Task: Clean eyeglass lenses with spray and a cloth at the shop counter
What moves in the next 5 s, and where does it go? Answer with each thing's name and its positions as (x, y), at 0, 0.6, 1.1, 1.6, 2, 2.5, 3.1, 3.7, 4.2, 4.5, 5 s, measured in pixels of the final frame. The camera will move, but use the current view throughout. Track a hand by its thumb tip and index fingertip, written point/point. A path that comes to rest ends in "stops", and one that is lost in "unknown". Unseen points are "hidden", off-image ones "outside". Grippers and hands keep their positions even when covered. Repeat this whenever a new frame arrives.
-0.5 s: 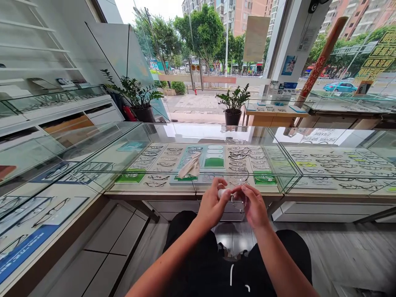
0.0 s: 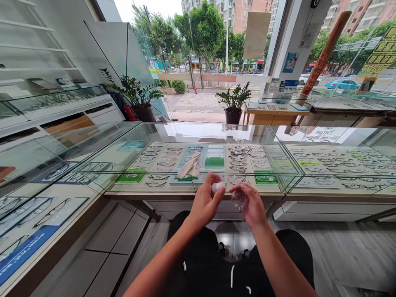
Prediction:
small white spray bottle: (217, 187) (165, 156) stops
thin round metal eyeglasses: (239, 193) (240, 192) (239, 189) (241, 189) (240, 190) (232, 197) (228, 207) (222, 213) (231, 210) (227, 196) (235, 120)
beige cleaning cloth: (189, 166) (189, 166) (189, 166) (194, 162) (198, 171) (217, 194) (224, 192) (221, 201) (230, 196) (226, 180) (229, 107)
left hand: (221, 186)/(219, 183) (173, 157)/(167, 152) (182, 162)/(176, 156) (193, 168)/(195, 162) (201, 169)/(201, 169) (218, 187)/(222, 188) (220, 192)/(226, 197) (219, 191)/(221, 202) (230, 193)/(231, 199) (222, 176)/(225, 185) (232, 106)/(230, 112)
right hand: (241, 185)/(234, 189) (244, 184)/(237, 189) (243, 182)/(236, 189) (244, 184)/(237, 191) (242, 186)/(235, 193) (236, 194)/(229, 200) (227, 202)/(221, 210) (219, 209)/(215, 220) (229, 203)/(225, 215) (225, 187)/(222, 199) (230, 112)/(231, 124)

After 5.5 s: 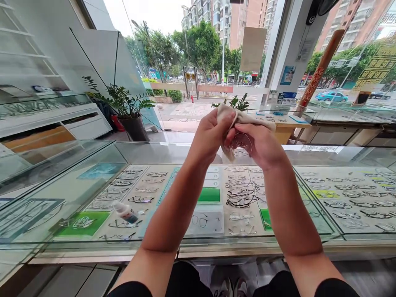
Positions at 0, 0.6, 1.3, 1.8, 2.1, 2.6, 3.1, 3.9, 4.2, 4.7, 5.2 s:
thin round metal eyeglasses: (239, 135) (231, 136) (234, 125) (242, 113) (246, 109) (252, 113) (245, 116) (249, 117) (255, 114) (249, 119) (252, 119)
beige cleaning cloth: (235, 119) (228, 119) (224, 120) (236, 135) (238, 130) (245, 130) (238, 133) (239, 136) (246, 134) (243, 139) (242, 138)
left hand: (238, 110)/(234, 124) (226, 109)/(228, 120) (209, 95)/(222, 111) (241, 118)/(239, 138) (254, 128)/(249, 132) (253, 128)/(252, 133) (239, 127)/(245, 130) (249, 131)/(249, 131) (251, 133)/(256, 126) (242, 137)/(249, 130) (240, 134)/(252, 131)
right hand: (232, 124)/(229, 137) (225, 125)/(225, 141) (236, 117)/(230, 137) (247, 109)/(231, 114) (252, 107)/(230, 111) (254, 114)/(233, 120) (249, 116)/(227, 122) (251, 119)/(230, 129) (260, 117)/(239, 126) (255, 118)/(237, 130) (259, 120)/(237, 132)

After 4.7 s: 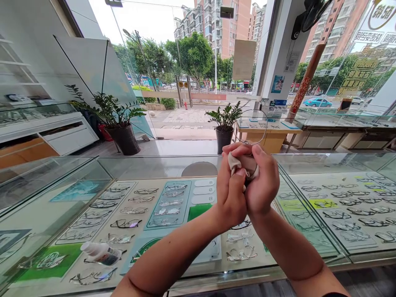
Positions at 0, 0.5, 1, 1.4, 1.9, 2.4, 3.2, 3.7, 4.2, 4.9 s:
left hand: (241, 164)/(247, 154) (239, 163)/(252, 157) (251, 169)/(252, 157) (246, 166)/(254, 156) (245, 175)/(253, 157) (255, 166)/(258, 156) (249, 169)/(254, 157) (256, 168)/(257, 156) (255, 172)/(254, 156) (250, 169)/(254, 155)
right hand: (256, 145)/(235, 159) (260, 149)/(236, 163) (258, 149)/(235, 165) stops

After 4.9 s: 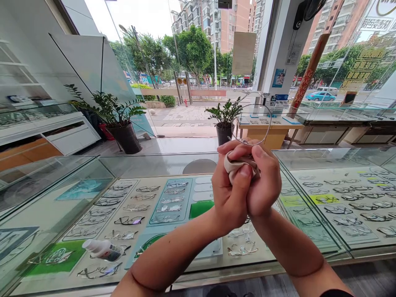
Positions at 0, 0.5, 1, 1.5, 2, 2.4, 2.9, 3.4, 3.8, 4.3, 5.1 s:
thin round metal eyeglasses: (249, 144) (249, 145) (248, 143) (252, 139) (259, 141) (256, 141) (260, 137) (264, 139) (255, 133) (271, 122) (253, 156)
beige cleaning cloth: (237, 166) (237, 166) (238, 167) (242, 162) (244, 164) (242, 163) (244, 161) (245, 163) (240, 159) (222, 165) (205, 161)
left hand: (247, 167)/(251, 153) (245, 164)/(251, 152) (248, 168)/(250, 155) (246, 162)/(253, 149) (250, 157)/(256, 171) (271, 168)/(261, 162) (253, 156)/(254, 173) (273, 172)/(264, 168) (244, 156)/(253, 169) (232, 140)/(226, 164) (243, 165)/(225, 123)
right hand: (256, 145)/(232, 165) (256, 145)/(232, 165) (254, 145)/(232, 161) (260, 142)/(237, 160) (268, 144)/(241, 161) (264, 146)/(237, 160) (270, 141)/(243, 156) (273, 144)/(245, 157) (266, 139)/(238, 149) (283, 129)/(255, 138) (253, 150)/(256, 178)

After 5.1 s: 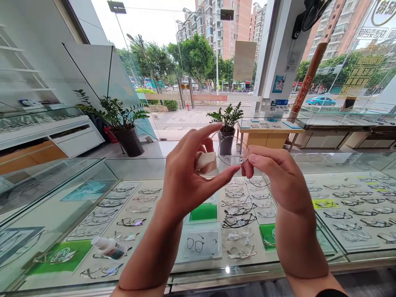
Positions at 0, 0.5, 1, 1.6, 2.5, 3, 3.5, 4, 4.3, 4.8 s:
thin round metal eyeglasses: (248, 161) (249, 161) (234, 139) (235, 140) (239, 138) (237, 140) (238, 138) (245, 141) (240, 139) (237, 136)
beige cleaning cloth: (207, 164) (206, 167) (188, 158) (192, 161) (198, 160) (196, 160) (197, 160) (206, 160) (199, 158) (193, 155)
left hand: (240, 168)/(224, 132) (244, 178)/(232, 140) (227, 158)/(198, 135) (233, 157)/(198, 140) (231, 150)/(211, 131) (234, 152)/(208, 131) (233, 153)/(208, 132) (240, 157)/(218, 135) (237, 152)/(217, 134) (234, 153)/(208, 127)
right hand: (248, 156)/(251, 180) (249, 158)/(251, 181) (247, 160)/(253, 138) (240, 156)/(251, 130) (240, 154)/(253, 130) (241, 153)/(252, 131) (238, 150)/(250, 131) (243, 145)/(252, 131) (239, 148)/(251, 129) (240, 148)/(249, 124)

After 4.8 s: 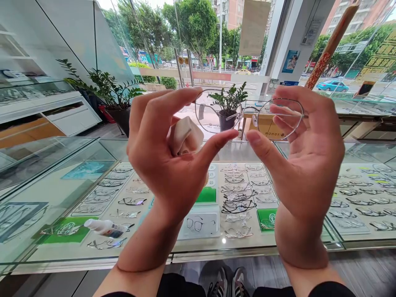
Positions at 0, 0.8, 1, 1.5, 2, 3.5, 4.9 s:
thin round metal eyeglasses: (249, 113) (246, 118) (246, 118) (239, 118) (241, 119) (240, 139) (229, 117)
beige cleaning cloth: (186, 137) (193, 136) (192, 136) (187, 136) (189, 135) (202, 146) (208, 144)
left hand: (242, 137)/(207, 96) (241, 132)/(215, 108) (244, 134)/(211, 110) (244, 138)/(206, 110) (240, 134)/(205, 107) (243, 148)/(225, 119) (247, 132)/(233, 141)
right hand: (250, 131)/(268, 94) (250, 132)/(268, 100) (247, 131)/(267, 101) (239, 131)/(252, 114) (244, 129)/(260, 109) (238, 140)/(239, 146) (235, 139)/(227, 141)

